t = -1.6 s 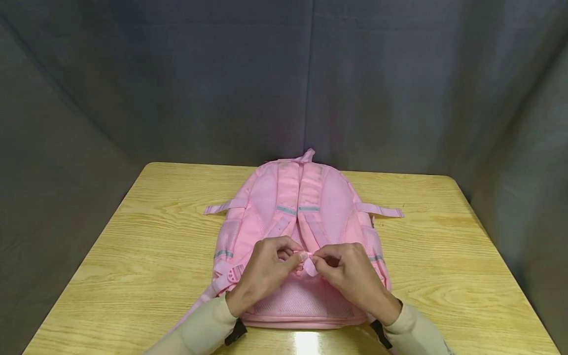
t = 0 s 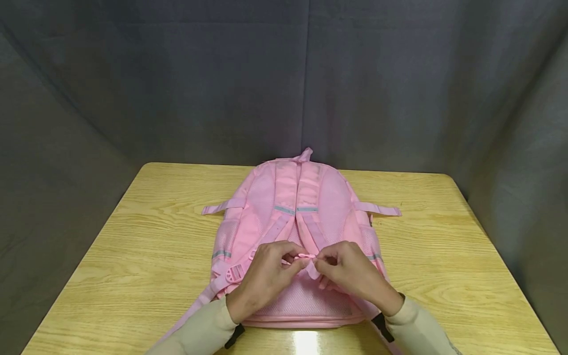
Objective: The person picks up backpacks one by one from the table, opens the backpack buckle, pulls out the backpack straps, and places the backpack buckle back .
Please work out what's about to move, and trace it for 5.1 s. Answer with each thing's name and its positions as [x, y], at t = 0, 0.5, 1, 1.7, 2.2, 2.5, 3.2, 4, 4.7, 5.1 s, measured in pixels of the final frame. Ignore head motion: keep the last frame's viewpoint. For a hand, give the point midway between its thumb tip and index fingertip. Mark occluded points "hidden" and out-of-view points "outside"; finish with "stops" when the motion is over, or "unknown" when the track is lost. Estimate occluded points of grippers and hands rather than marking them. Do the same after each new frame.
pink backpack webbing strap: [313, 269] [309, 266] [305, 264] [309, 269] [311, 271] [312, 272] [311, 270] [305, 266] [302, 264] [303, 270]

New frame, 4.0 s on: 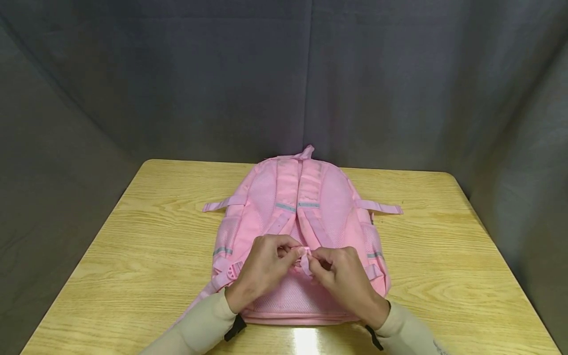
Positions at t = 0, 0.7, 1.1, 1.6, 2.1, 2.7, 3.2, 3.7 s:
pink backpack webbing strap: [306, 263] [304, 261] [305, 268] [303, 265] [308, 263] [314, 270] [315, 264] [311, 251]
right hand: [311, 260] [311, 260] [312, 262] [313, 261] [311, 242] [308, 245] [308, 253] [317, 249]

